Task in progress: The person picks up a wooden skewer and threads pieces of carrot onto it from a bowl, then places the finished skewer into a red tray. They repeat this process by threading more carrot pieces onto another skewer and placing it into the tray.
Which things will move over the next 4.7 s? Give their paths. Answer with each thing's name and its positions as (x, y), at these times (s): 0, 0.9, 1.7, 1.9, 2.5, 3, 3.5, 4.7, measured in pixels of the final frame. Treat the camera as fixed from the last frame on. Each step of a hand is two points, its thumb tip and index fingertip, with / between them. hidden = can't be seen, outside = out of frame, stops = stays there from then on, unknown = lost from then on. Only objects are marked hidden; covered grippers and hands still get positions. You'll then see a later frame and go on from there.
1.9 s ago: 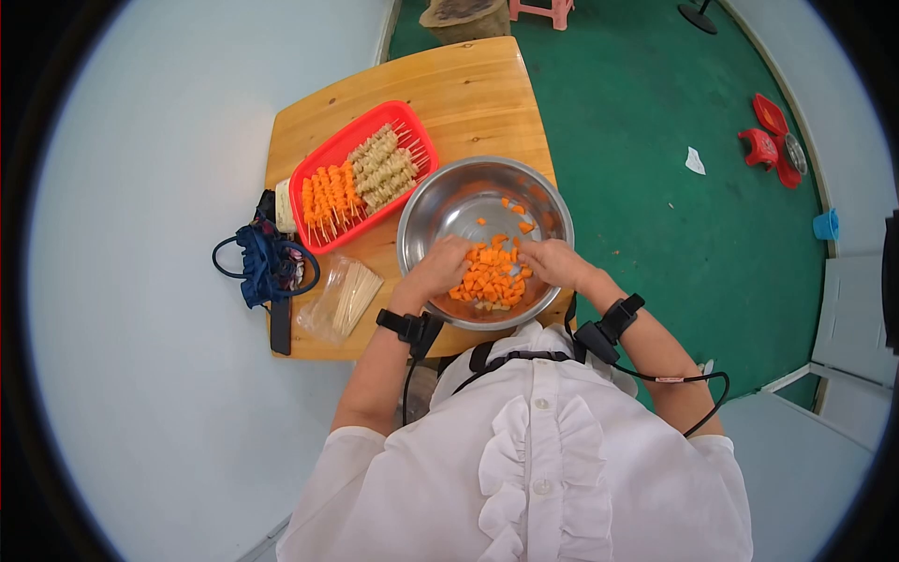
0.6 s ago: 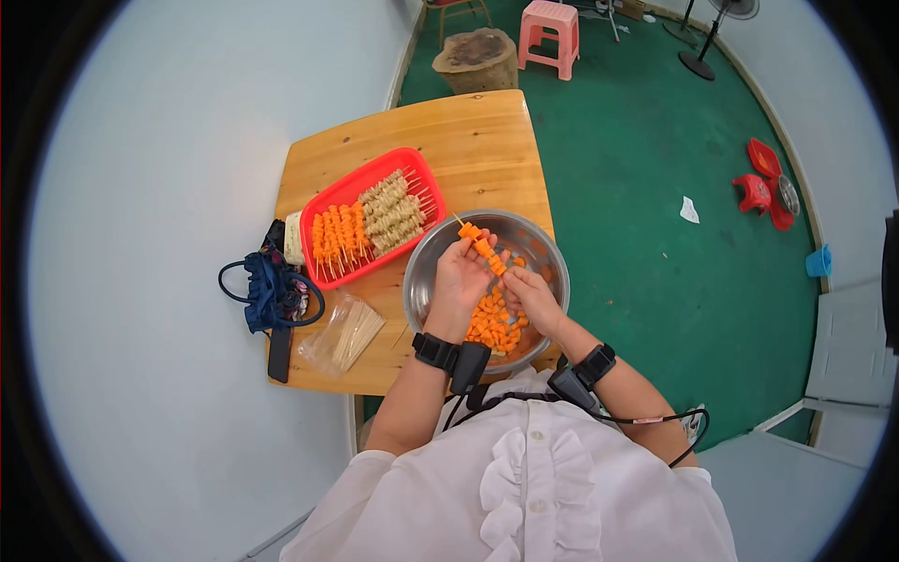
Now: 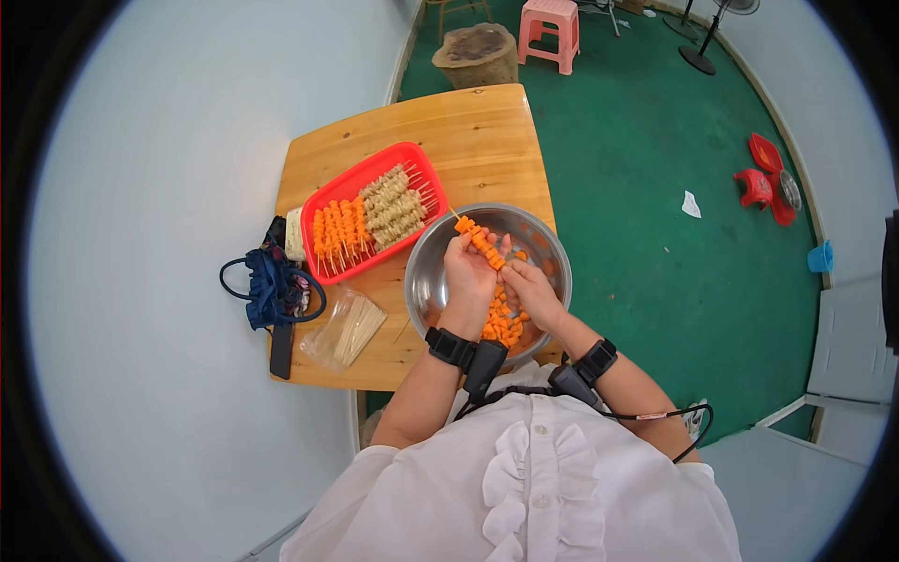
wooden skewer with carrot pieces: (482, 243) (486, 247) (480, 258) (480, 259) (486, 263) (489, 266) (489, 269) (517, 255)
left hand: (468, 235)/(478, 232) (464, 235)/(475, 232) (460, 246)/(468, 244) (464, 249)/(472, 247) (460, 247)/(467, 245) (465, 250)/(472, 249) (466, 253)/(473, 251) (476, 287)/(479, 283)
right hand: (505, 267)/(501, 282) (507, 272)/(504, 288) (502, 282)/(500, 293) (503, 283)/(501, 293) (512, 282)/(512, 295) (513, 283)/(514, 296) (511, 286)/(512, 299) (535, 268)/(531, 282)

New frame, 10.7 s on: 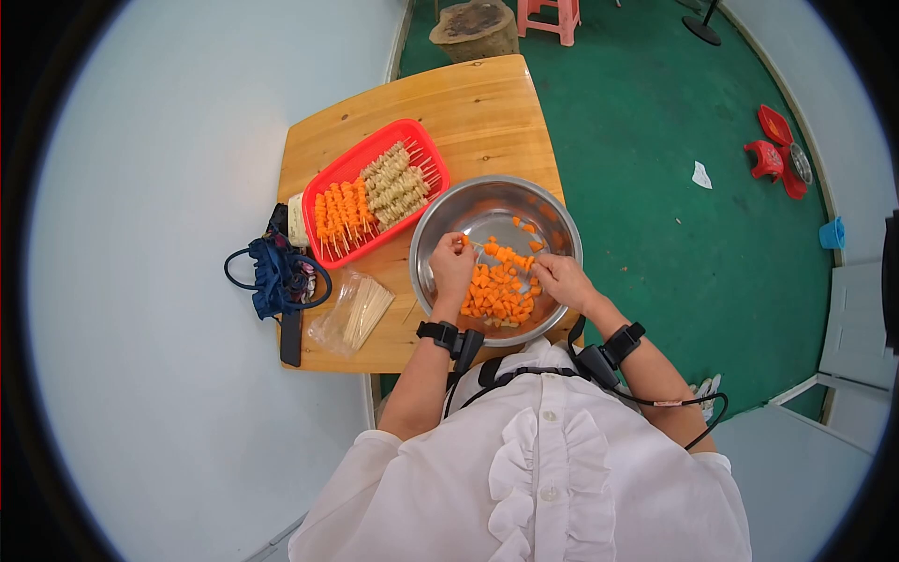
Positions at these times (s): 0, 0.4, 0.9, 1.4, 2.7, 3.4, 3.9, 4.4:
wooden skewer with carrot pieces: (508, 256) (507, 255) (507, 256) (507, 259) (504, 260) (512, 244) (517, 233) (516, 237)
left hand: (468, 245)/(464, 237) (468, 245)/(465, 237) (470, 244)/(469, 237) (471, 248)/(469, 241) (471, 249)/(469, 242) (459, 250)/(454, 235) (498, 264)/(496, 252) (505, 266)/(504, 258)

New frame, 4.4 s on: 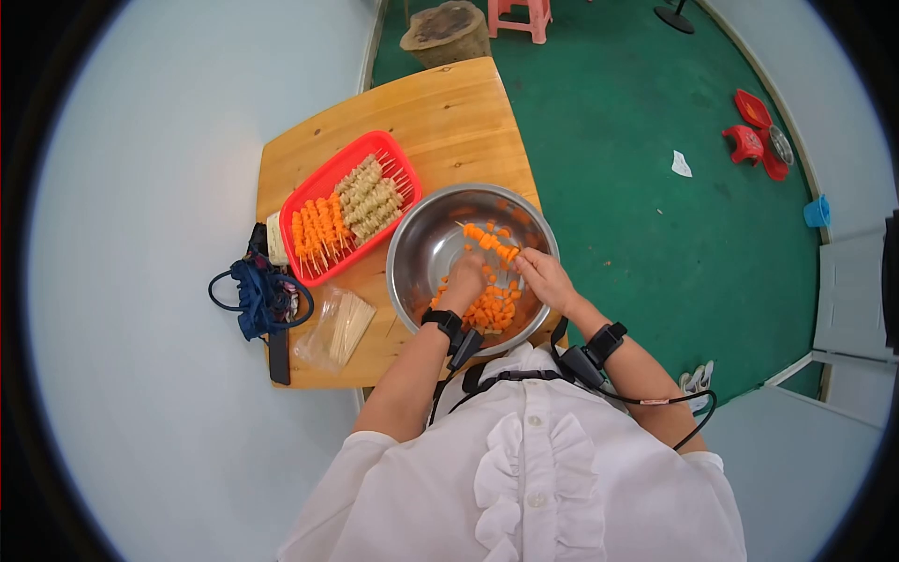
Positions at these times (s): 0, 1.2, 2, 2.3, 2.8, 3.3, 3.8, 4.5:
wooden skewer with carrot pieces: (490, 243) (481, 265) (479, 262) (478, 256) (503, 224) (502, 225) (492, 241) (483, 263)
left hand: (484, 272)/(482, 264) (444, 256)/(444, 246) (446, 258)/(447, 245) (444, 253)/(445, 238) (457, 290)/(461, 280) (460, 295)/(459, 286) (447, 270)/(442, 259) (446, 259)/(441, 252)
right hand: (519, 258)/(519, 268) (510, 276)/(516, 277) (507, 271)/(511, 273) (507, 269)/(514, 270) (531, 242)/(529, 258) (530, 242)/(529, 258) (522, 257)/(525, 265) (517, 272)/(523, 274)

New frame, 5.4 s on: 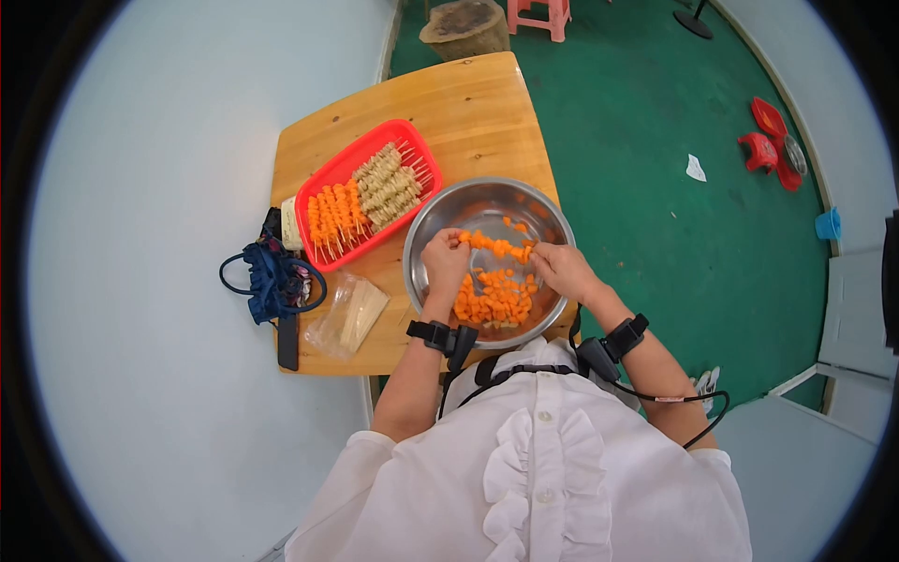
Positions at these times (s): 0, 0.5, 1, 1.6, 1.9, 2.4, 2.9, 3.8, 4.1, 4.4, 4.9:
wooden skewer with carrot pieces: (499, 247) (495, 235) (493, 234) (512, 216) (516, 218) (515, 217) (493, 246) (492, 220) (491, 220) (493, 222) (497, 208)
carrot piece: hidden hidden hidden hidden hidden hidden (452, 235) (449, 199) (448, 197) (451, 200) hidden
left hand: (459, 242)/(457, 233) (456, 233)/(458, 217) (455, 235)/(459, 218) (446, 237)/(438, 225) (458, 265)/(457, 253) (467, 284)/(467, 278) (452, 238)/(449, 226) (441, 208)/(442, 191) (439, 209)/(440, 190) (436, 212)/(442, 192) (457, 200)/(450, 175)
right hand: (534, 257)/(541, 261) (533, 247)/(541, 254) (530, 250)/(537, 254) (549, 239)/(550, 244) (545, 245)/(539, 251) (542, 249)/(537, 255) (533, 259)/(533, 268) (541, 247)/(538, 254) (540, 250)/(538, 256) (540, 249)/(538, 255) (543, 244)/(540, 247)

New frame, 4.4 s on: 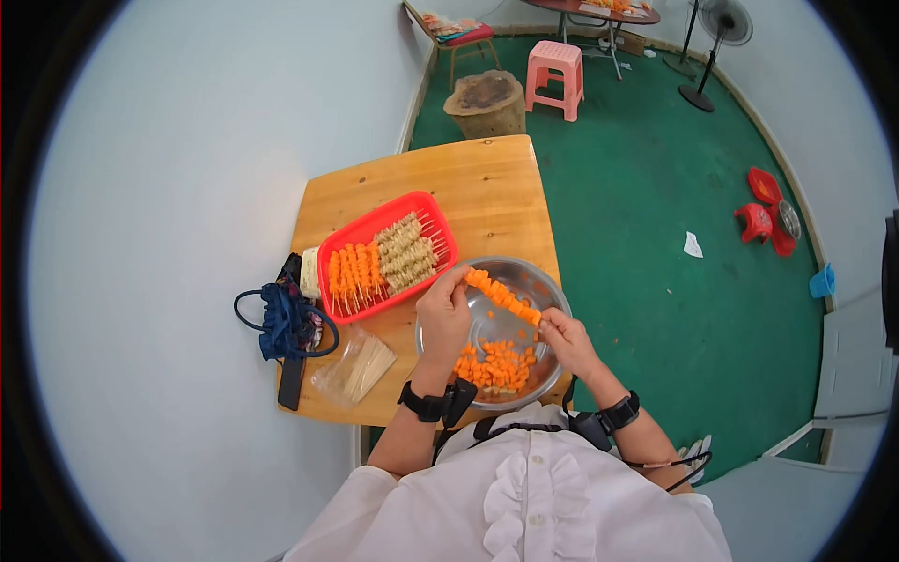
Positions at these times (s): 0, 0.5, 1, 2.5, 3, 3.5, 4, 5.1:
wooden skewer with carrot pieces: (504, 298) (509, 286) (506, 311) (509, 320) (505, 317) (515, 296) stops
left hand: (457, 284)/(463, 267) (477, 276)/(472, 254) (464, 293)/(468, 282) (470, 310)/(475, 304) (465, 305)/(470, 303) (477, 336)/(474, 332) (497, 348)/(504, 347) (497, 360)/(499, 359)

